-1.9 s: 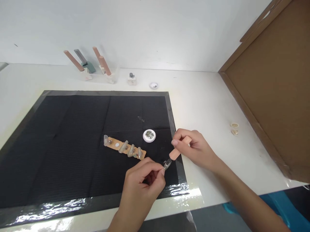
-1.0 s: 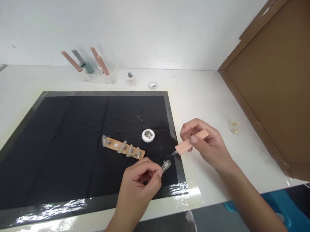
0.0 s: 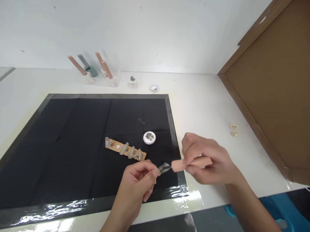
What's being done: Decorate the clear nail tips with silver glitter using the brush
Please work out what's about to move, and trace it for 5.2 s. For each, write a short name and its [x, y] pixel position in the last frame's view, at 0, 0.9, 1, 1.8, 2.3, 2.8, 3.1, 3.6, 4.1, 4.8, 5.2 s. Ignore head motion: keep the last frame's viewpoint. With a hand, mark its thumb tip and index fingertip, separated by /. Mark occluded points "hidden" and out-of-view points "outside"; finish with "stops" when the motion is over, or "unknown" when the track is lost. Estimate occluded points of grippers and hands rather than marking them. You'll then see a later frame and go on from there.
peach-handled nail polish brush: [189, 164] [193, 171] [188, 177] [193, 171] [189, 173] [192, 169] [195, 166] [198, 159] [197, 143] hidden hidden
clear glittery nail tip: [164, 168] [162, 168] [163, 169] [164, 170] [167, 173] [170, 173] [170, 174] [172, 174] [168, 172] [168, 168] [168, 166]
left hand: [162, 170]/[157, 179] [161, 170]/[153, 178] [162, 169]/[153, 177] [162, 173]/[157, 181] [161, 175]/[164, 186] [161, 178]/[166, 188] [161, 179]/[167, 189] [164, 181]/[173, 188] [167, 174]/[163, 186] [172, 170]/[167, 178] [169, 168]/[167, 175]
right hand: [184, 165]/[188, 169] [185, 168]/[185, 182] [184, 174]/[184, 186] [189, 167]/[189, 181] [188, 169]/[191, 179] [188, 163]/[193, 174] [191, 158]/[196, 169] [193, 154]/[197, 165] [196, 142]/[195, 148] [184, 146]/[180, 150] [183, 146]/[179, 151]

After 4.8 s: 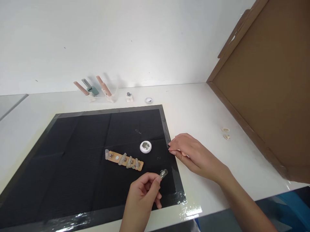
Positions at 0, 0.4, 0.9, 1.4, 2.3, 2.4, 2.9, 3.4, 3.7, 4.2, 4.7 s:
peach-handled nail polish brush: hidden hidden hidden hidden [182, 154] [182, 154] [188, 147] [182, 154] [177, 157] [173, 162] [175, 154]
left hand: [166, 175]/[164, 185] [164, 174]/[164, 182] [163, 175]/[163, 181] [163, 175]/[163, 181] [163, 175]/[162, 180] [164, 175]/[162, 180] [163, 173]/[163, 180] [162, 173]/[162, 179] [162, 174]/[161, 181] [155, 180]/[157, 184] [152, 181]/[154, 178]
right hand: [174, 152]/[172, 156] [174, 152]/[171, 157] [174, 152]/[170, 157] [174, 149]/[171, 153] [173, 153]/[170, 158] [174, 154]/[170, 159] [182, 148]/[175, 153] [181, 149]/[173, 157] [174, 156]/[167, 163] [169, 167]/[165, 170] [179, 149]/[171, 153]

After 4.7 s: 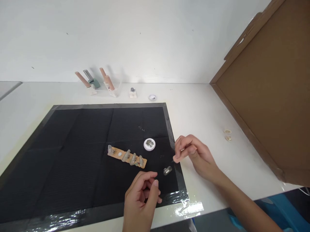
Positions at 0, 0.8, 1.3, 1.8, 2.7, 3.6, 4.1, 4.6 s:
peach-handled nail polish brush: [185, 153] [197, 145] [197, 144] [197, 144] [197, 144] [197, 145] [198, 146] [194, 144]
clear glittery nail tip: [168, 170] [168, 170] [167, 172] [138, 182] [116, 157] [119, 154] [118, 154] [117, 156]
left hand: [157, 179]/[159, 176] [163, 174]/[155, 152] [162, 175]/[152, 151] [138, 178]/[108, 155] [116, 156]/[85, 141] [115, 157]/[96, 140] [114, 160]/[93, 145] [113, 167]/[103, 163]
right hand: [189, 148]/[179, 152] [207, 127]/[194, 134] [206, 127]/[193, 135] [206, 126]/[193, 134] [204, 126]/[191, 134] [205, 127]/[191, 134] [205, 127]/[191, 136] [199, 126]/[188, 135]

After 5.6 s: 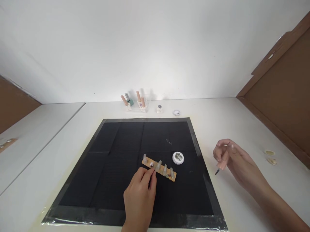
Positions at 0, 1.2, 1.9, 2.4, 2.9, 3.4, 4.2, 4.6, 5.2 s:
peach-handled nail polish brush: [225, 159] [224, 160] [224, 160] [223, 161] [226, 161] [169, 156] [153, 154] [150, 155] [156, 154]
left hand: [152, 172]/[154, 170] [151, 166]/[150, 171] [151, 165]/[149, 170] [150, 164]/[149, 171] [149, 165]/[149, 171] [148, 165]/[148, 172] stops
right hand: [227, 143]/[215, 149] [227, 143]/[216, 148] [225, 143]/[214, 148] [225, 143]/[215, 149] [227, 143]/[217, 149] [167, 155]/[167, 152] [152, 155]/[150, 153] [149, 156]/[147, 153] [153, 157]/[152, 158]

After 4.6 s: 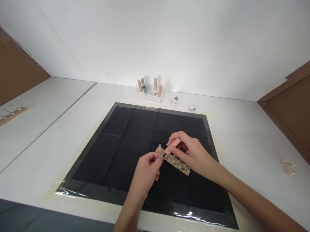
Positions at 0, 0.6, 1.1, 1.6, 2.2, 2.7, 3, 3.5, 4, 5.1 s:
right hand: [170, 146]/[169, 143] [175, 148]/[173, 149] [174, 148]/[173, 145] [174, 148]/[173, 144] [174, 145]/[174, 141] [173, 146]/[173, 144] [172, 148]/[172, 148] [173, 149]/[172, 150] [173, 150]/[172, 152] [171, 142]/[172, 139]

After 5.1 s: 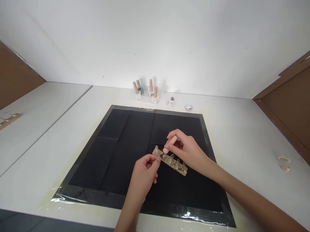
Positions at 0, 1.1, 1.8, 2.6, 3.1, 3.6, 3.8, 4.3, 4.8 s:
right hand: [166, 144]/[167, 141] [168, 143]/[167, 139] [167, 141]/[168, 138] [170, 142]/[169, 140] [170, 142]/[170, 139] [170, 141]/[170, 138] stops

